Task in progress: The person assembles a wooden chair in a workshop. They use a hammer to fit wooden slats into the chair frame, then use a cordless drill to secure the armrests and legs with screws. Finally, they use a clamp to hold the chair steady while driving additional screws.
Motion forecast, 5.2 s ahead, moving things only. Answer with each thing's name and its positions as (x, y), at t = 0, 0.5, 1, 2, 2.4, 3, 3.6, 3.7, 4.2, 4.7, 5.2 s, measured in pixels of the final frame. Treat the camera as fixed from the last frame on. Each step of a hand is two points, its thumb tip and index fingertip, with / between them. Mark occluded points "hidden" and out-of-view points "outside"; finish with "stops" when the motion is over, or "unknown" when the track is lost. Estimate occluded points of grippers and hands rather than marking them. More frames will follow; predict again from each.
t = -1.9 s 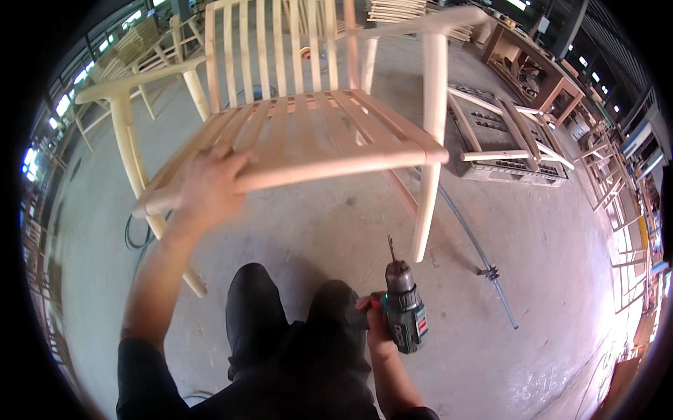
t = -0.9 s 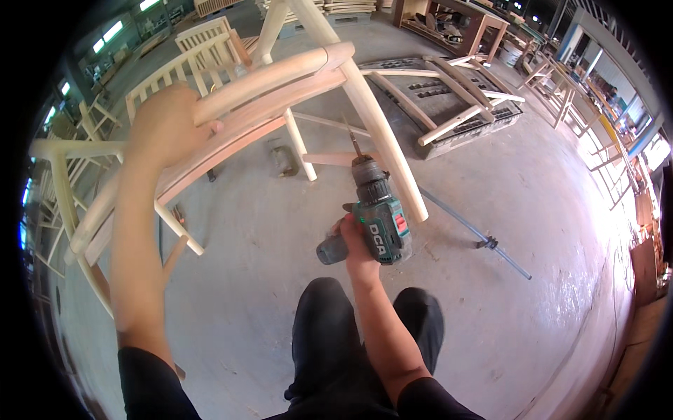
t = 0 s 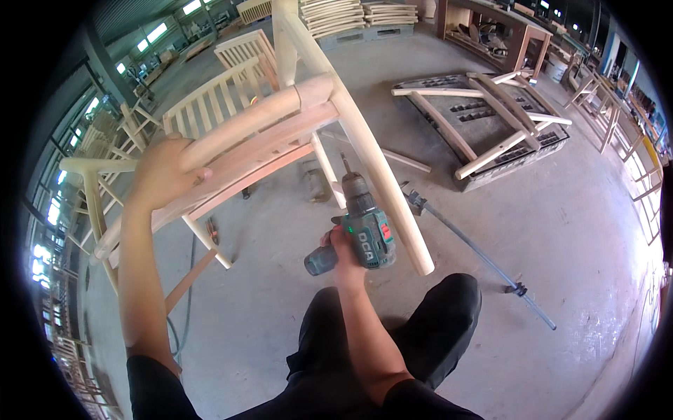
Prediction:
slatted wooden armchair: (242, 152) (245, 146) (247, 147) (252, 149) (257, 148) (274, 156) (294, 159) (295, 161) (306, 169) (312, 174) (313, 184)
teal cordless drill: (364, 233) (352, 221) (345, 213) (346, 224) (345, 229) (347, 251) (355, 267) (353, 271) (355, 278) (363, 277) (365, 278)
left hand: (207, 175)/(195, 153) (203, 172)/(190, 149) (200, 173)/(188, 151) (199, 185)/(189, 162) (200, 191)/(192, 177) (337, 101)/(321, 118) (370, 113)/(342, 114) (370, 115)/(342, 116) (377, 122)/(352, 120) (385, 129)/(359, 127) (386, 132)/(361, 131)
right hand: (335, 231)/(338, 224) (322, 225)/(326, 219) (315, 216)/(319, 209) (314, 228)/(319, 217) (312, 232)/(315, 225) (336, 237)/(321, 233) (359, 244)/(334, 238) (354, 244)/(332, 240) (353, 248)/(334, 246) (364, 248)/(338, 243) (366, 247)/(339, 244)

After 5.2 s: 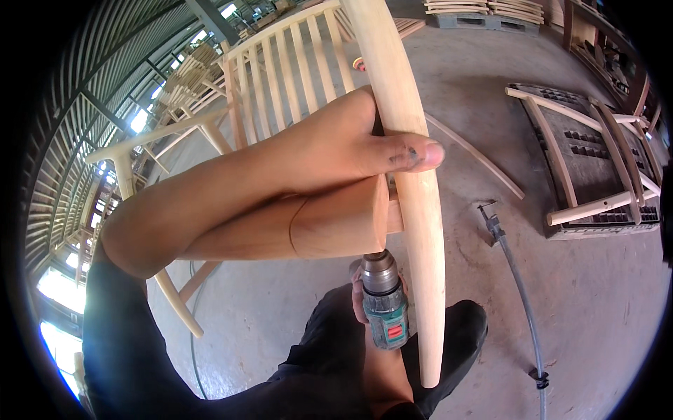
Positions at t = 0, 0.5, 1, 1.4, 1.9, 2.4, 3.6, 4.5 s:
slatted wooden armchair: (305, 210) (308, 216) (311, 220) (282, 199) (262, 155) (201, 170) (179, 202) (148, 219)
teal cordless drill: (385, 309) (384, 311) (384, 310) (389, 290) (387, 286) (200, 298) (140, 176) (140, 193)
left hand: (446, 158)/(419, 137) (447, 168)/(418, 141) (445, 166)/(422, 137) (403, 153)/(380, 131) (184, 222)/(171, 196) (198, 192)/(186, 172) (137, 154)/(144, 144) (117, 180)/(121, 175)
right hand: (403, 274)/(374, 260) (406, 271)/(371, 254) (403, 265)/(369, 248) (386, 265)/(376, 244) (353, 275)/(368, 263) (181, 272)/(209, 181) (159, 193)/(158, 158) (157, 219)/(155, 167)

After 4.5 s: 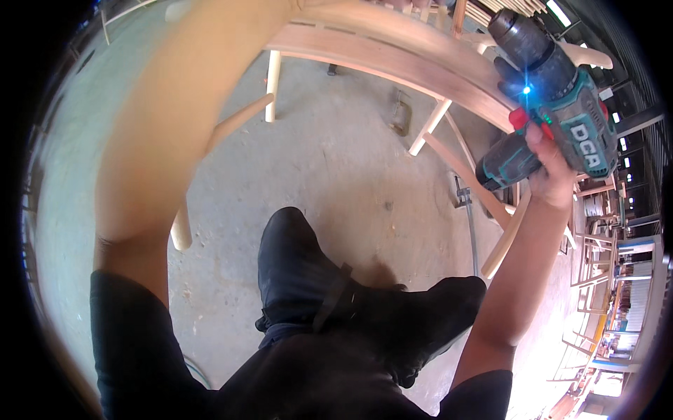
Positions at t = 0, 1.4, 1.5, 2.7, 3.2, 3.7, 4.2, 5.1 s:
slatted wooden armchair: (373, 47) (344, 45) (345, 44) (341, 39) (339, 29) (351, 30) (348, 28) (339, 17)
teal cordless drill: (563, 121) (563, 135) (569, 137) (422, 267) (294, 207) (284, 179) (289, 168) (282, 171)
short flat wooden stick: hidden (231, 182) (232, 182) hidden hidden hidden hidden outside
left hand: outside (236, 154)/(232, 153) (238, 157)/(234, 156) outside/(276, 7) outside outside outside outside
right hand: (531, 131)/(541, 88) (544, 151)/(547, 115) (545, 151)/(547, 115) (374, 245)/(380, 214) (290, 185)/(285, 191) (279, 163)/(277, 162) (274, 159)/(279, 155) (273, 153)/(278, 149)

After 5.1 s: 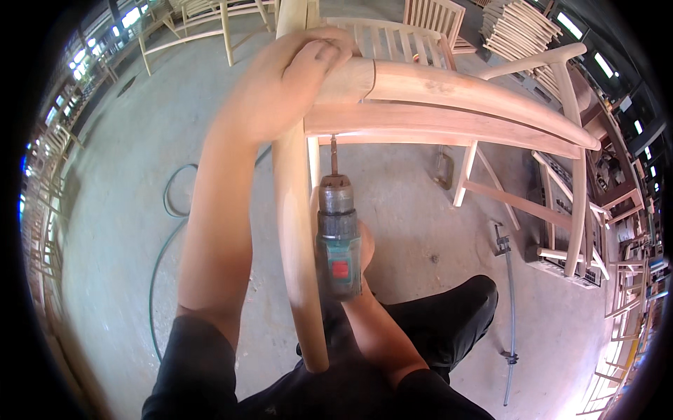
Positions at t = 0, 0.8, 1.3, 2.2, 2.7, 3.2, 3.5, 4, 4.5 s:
slatted wooden armchair: (405, 105) (402, 123) (406, 137) (425, 150) (417, 153) (417, 114) (429, 113) (428, 153) (424, 190)
teal cordless drill: (340, 247) (342, 272) (346, 286) (352, 309) (344, 302) (401, 290) (499, 342) (442, 370) (458, 372)
short flat wooden stick: (313, 16) (315, 23) (317, 37) hidden hidden (330, 29) (312, 78) (283, 186) (268, 286)
left hand: (326, 47)/(341, 48) (340, 65)/(346, 71) (349, 72)/(356, 87) (316, 118)/(340, 67) (316, 81)/(335, 54) (310, 56)/(322, 61) (290, 56)/(304, 53) (282, 217)/(250, 137) (308, 318)/(286, 307)
right hand: (329, 229)/(334, 225) (315, 249)/(334, 236) (318, 257)/(332, 246) (320, 249)/(329, 239) (324, 247)/(328, 238) (404, 281)/(410, 262) (474, 342)/(487, 334) (429, 379)/(435, 376) (603, 265)/(601, 256)

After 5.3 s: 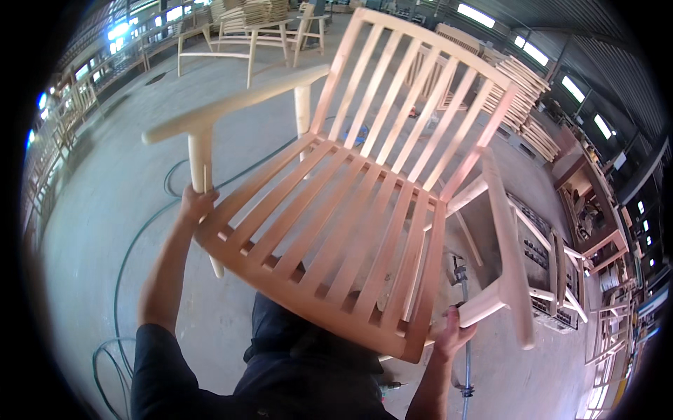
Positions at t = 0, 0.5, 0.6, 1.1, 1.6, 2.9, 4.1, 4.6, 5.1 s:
slatted wooden armchair: (352, 199) (356, 204) (359, 200) (356, 206) (355, 207) (391, 182) stops
teal cordless drill: (387, 388) (387, 388) (387, 388) (387, 388) (387, 388) (387, 388) outside outside (615, 351)
short flat wooden stick: (207, 181) (224, 222) (230, 212) (231, 231) (233, 251) (302, 271) (336, 335) (209, 397) (312, 374)
left hand: (215, 192)/(212, 194) (231, 223)/(228, 221) (235, 219)/(232, 217) (242, 202)/(221, 200) (221, 263)/(217, 269) (340, 298)/(332, 288) (326, 324)/(321, 327) (209, 416)/outside (399, 404)/(371, 416)
right hand: (456, 310)/(459, 308) (464, 307)/(465, 305) (468, 296)/(469, 294) (463, 292)/(465, 292) (466, 294)/(467, 294) (387, 396)/(405, 389) outside outside (601, 373)/(597, 370)

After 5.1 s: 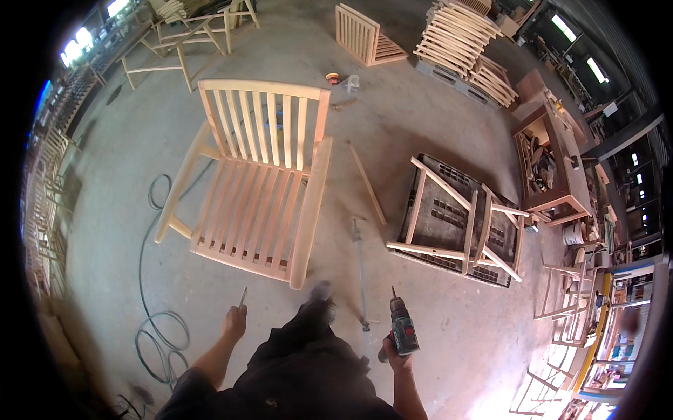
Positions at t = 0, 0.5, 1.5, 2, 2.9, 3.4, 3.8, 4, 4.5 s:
slatted wooden armchair: (258, 184) (258, 184) (258, 184) (258, 184) (258, 184) (258, 184) (262, 180) (261, 190) (260, 209)
teal cordless drill: (402, 331) (434, 275) (396, 65) (356, 45) (307, 96) (304, 106) (274, 108) (236, 118) (212, 139)
short flat wooden stick: (242, 299) (266, 273) (357, 138) (366, 97) (293, 93) (293, 93) (293, 93) (293, 93) hidden
left hand: (243, 307)/(238, 313) (266, 258)/(270, 270) (364, 99)/(357, 96) (365, 76)/(355, 84) (351, 145)/(349, 149) unknown
right hand: (385, 341)/(390, 337) (428, 289)/(433, 286) (402, 76)/(392, 74) (363, 53)/(358, 54) (315, 92)/(313, 92) (311, 106)/(311, 108) (279, 109)/(278, 113) (238, 120)/(234, 128) (212, 141)/(205, 148)

